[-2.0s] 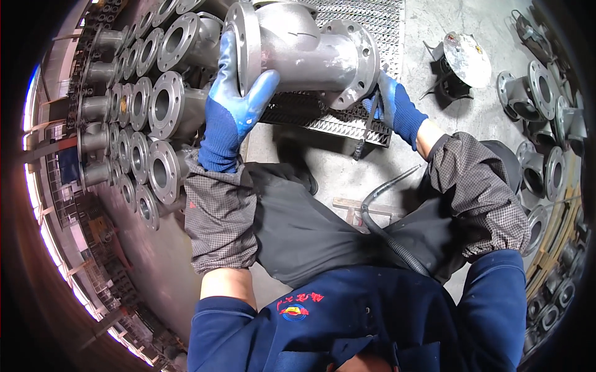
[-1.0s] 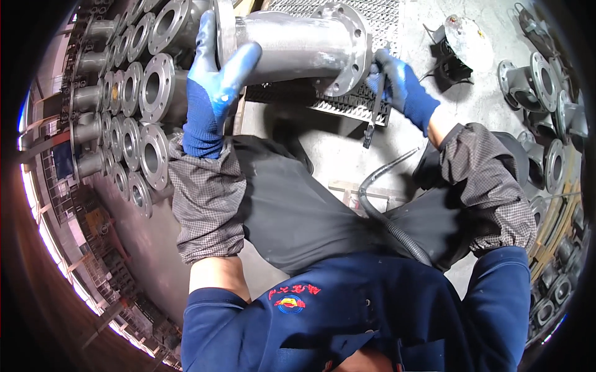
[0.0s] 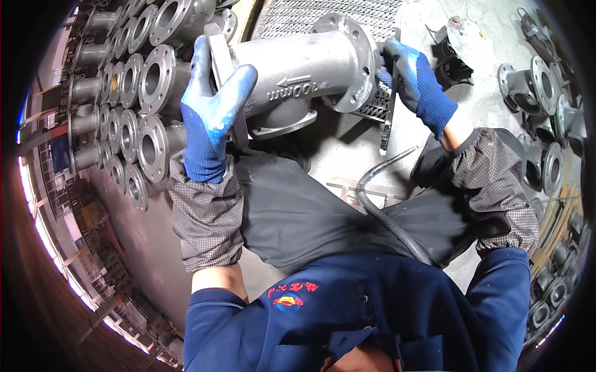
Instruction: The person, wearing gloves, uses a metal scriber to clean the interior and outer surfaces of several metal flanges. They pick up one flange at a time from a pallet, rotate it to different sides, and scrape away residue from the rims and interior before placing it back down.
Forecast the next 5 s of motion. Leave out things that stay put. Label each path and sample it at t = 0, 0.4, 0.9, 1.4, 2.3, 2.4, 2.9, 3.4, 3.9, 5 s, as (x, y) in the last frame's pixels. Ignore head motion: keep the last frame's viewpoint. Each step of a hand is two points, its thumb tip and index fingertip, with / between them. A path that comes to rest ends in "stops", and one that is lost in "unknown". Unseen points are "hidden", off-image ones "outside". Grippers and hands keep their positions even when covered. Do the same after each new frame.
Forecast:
gray flanged valve casting: (291, 74) (299, 75) (288, 71) (298, 75) (312, 82) (302, 74) (305, 71) (304, 70) (300, 71) (295, 69)
thin metal scriber: (393, 93) (431, 130) (424, 129) (417, 127) (302, 192) (305, 161) (413, 142) (407, 133) (323, 143) (431, 172)
rotary grinder with flexible shaft: (391, 161) (391, 161) (386, 161) (435, 84) (247, 120) (248, 112) (384, 85) (372, 77) (250, 106) (389, 179)
left hand: (244, 82)/(243, 54) (259, 70)/(261, 50) (250, 66)/(252, 44) (257, 67)/(230, 36) (260, 136)/(248, 51) (227, 96)/(229, 38) (258, 77)/(273, 58) (262, 75)/(247, 40) (184, 108)/(238, 48) (266, 97)/(233, 54)
right hand: (380, 67)/(377, 53) (433, 87)/(419, 89) (379, 156)/(380, 165) (418, 83)/(410, 85) (269, 140)/(254, 171) (284, 132)/(264, 165) (400, 86)/(376, 106) (388, 78)/(366, 99) (292, 127)/(264, 156) (409, 140)/(393, 150)

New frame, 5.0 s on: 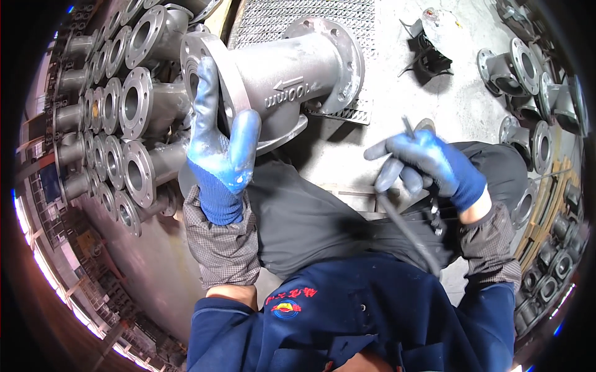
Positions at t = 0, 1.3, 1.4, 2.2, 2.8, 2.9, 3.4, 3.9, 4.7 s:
gray flanged valve casting: (277, 79) (279, 78) (279, 77) (279, 75) (279, 71) (270, 56) (261, 49) (286, 48) (312, 52)
thin metal scriber: (425, 172) (375, 101) (375, 102) (385, 120) (402, 76) (426, 74) (436, 67) (414, 50) hidden
rotary grinder with flexible shaft: (382, 181) (389, 152) stops
left hand: (249, 110)/(213, 68) (258, 115)/(225, 67) (256, 116)/(226, 69) (263, 113)/(219, 64) (238, 62)/(244, 44) (222, 43)/(227, 20) (209, 32)/(210, 6) (322, 68)/(317, 5) (231, 50)/(233, 36)
right hand: (400, 142)/(384, 153) (367, 81)/(355, 64) (367, 82)/(355, 64) (359, 74)/(352, 61) (361, 37)/(349, 28) (398, 36)/(384, 24) (420, 30)/(398, 21) (393, 9)/(375, 19) (355, 6)/outside

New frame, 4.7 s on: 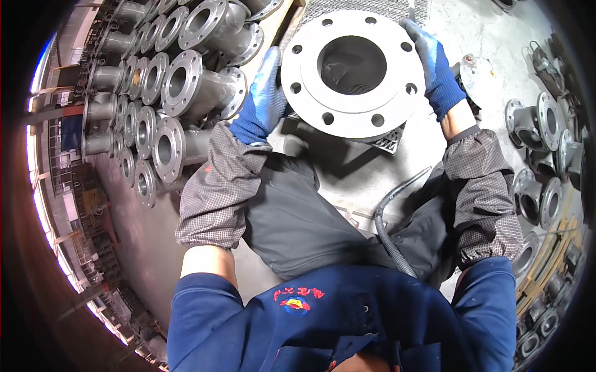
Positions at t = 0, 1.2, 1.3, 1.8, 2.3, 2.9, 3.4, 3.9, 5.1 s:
gray flanged valve casting: (352, 79) (329, 80) (325, 77) (339, 80) (344, 80) (331, 91) (324, 109) (339, 102) (329, 91)
thin metal scriber: hidden (405, 66) (415, 76) (419, 87) (413, 94) (402, 89) (393, 149) (402, 133) (404, 142)
left hand: (281, 62)/(284, 49) (297, 56)/(306, 34) (301, 44)/(309, 21) (237, 34)/(256, 28) (277, 51)/(299, 49) (258, 63)/(277, 58) (246, 97)/(253, 68) (286, 98)/(296, 63) (276, 73)/(292, 45)
right hand: (396, 43)/(395, 26) (391, 38)/(386, 41) (408, 27)/(399, 28) (412, 59)/(411, 46) (405, 52)/(406, 50) (396, 58)/(386, 56) (397, 99)/(387, 93) (398, 93)/(393, 91) (398, 119)/(398, 95)

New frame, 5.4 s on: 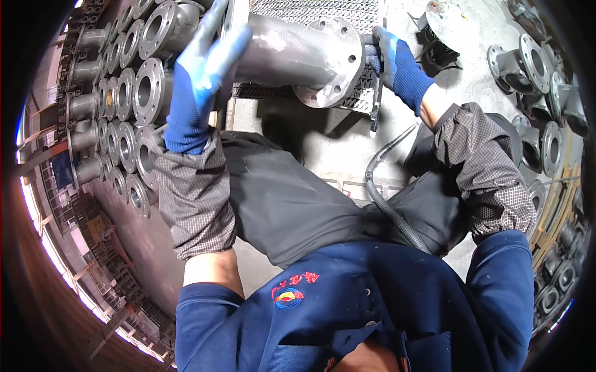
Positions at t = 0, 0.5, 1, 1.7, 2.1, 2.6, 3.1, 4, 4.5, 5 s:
gray flanged valve casting: (291, 54) (287, 46) (292, 32) (288, 80) (293, 55) (279, 51) (255, 52) (268, 77) (314, 55) (316, 17)
thin metal scriber: (380, 79) (383, 67) (369, 89) (391, 102) (384, 65) (388, 70) (352, 42) (347, 33) (412, 12) (399, 86)
left hand: (255, 46)/outside (241, 50)/(209, 13) (254, 41)/outside (243, 71)/(214, 37) (228, 39)/(242, 17) (222, 42)/(220, 19) (176, 23)/(189, 19) (195, 59)/(212, 52) (251, 31)/(250, 14) outside/(282, 2)
right hand: (373, 30)/(368, 38) (380, 24)/(363, 30) (362, 69)/(359, 54) (378, 52)/(373, 62) (390, 13)/(371, 16) (378, 21)/(365, 28) (329, 3)/(304, 4) (311, 53)/(310, 19) (380, 3)/outside (394, 21)/(386, 39)

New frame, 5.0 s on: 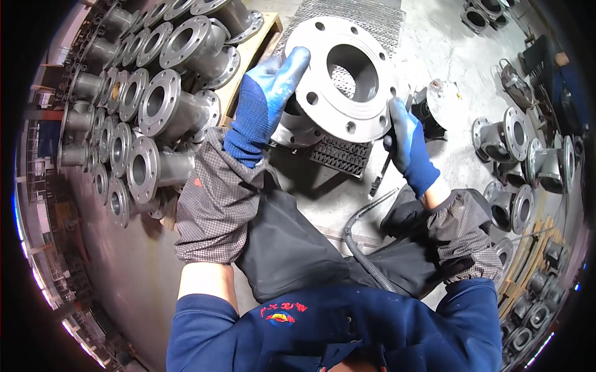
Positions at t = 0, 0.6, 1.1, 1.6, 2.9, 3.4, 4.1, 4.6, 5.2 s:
gray flanged valve casting: (333, 86) (337, 97) (348, 127) (356, 167) (309, 107) (304, 104) (239, 191) (165, 232) (166, 219)
thin metal scriber: (388, 156) (402, 134) (432, 141) (431, 153) (369, 54) (381, 86) (284, 140) (190, 210) (244, 199)
left hand: (303, 58)/(309, 65) (313, 55)/(315, 38) (379, 124)/(374, 108) (331, 150)/(342, 125) (275, 140)/(281, 120) (256, 75)/(267, 73) (189, 192)/(200, 179) (145, 243)/(151, 238) (140, 242)/(156, 241)
right hand: (396, 98)/(384, 114) (401, 83)/(391, 88) (420, 131)/(408, 119) (426, 135)/(412, 131) (348, 38)/(340, 33) (364, 62)/(362, 72) (266, 143)/(271, 146) (161, 204)/(158, 198) (229, 197)/(221, 194)

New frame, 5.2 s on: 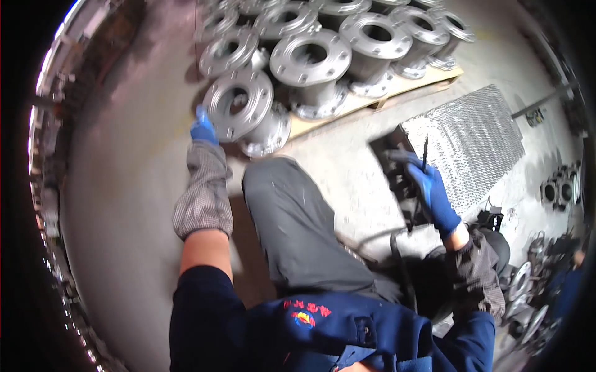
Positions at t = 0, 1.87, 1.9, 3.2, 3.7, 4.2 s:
thin metal scriber: (421, 177) (491, 348) (496, 339) (485, 330) (485, 322) (505, 240)
gray flanged valve casting: (515, 322) (515, 322) (520, 313) (504, 297) (478, 277) (482, 197)
left hand: (200, 104)/(212, 119) (527, 307)/(534, 300) (528, 311)/(535, 305) (529, 295)/(526, 286) (514, 268)/(499, 267) (505, 182)/(499, 176)
right hand: (411, 164)/(397, 154) (505, 348)/(512, 338) (502, 350)/(510, 340) (499, 335)/(502, 328) (504, 308)/(498, 306) (514, 227)/(515, 222)

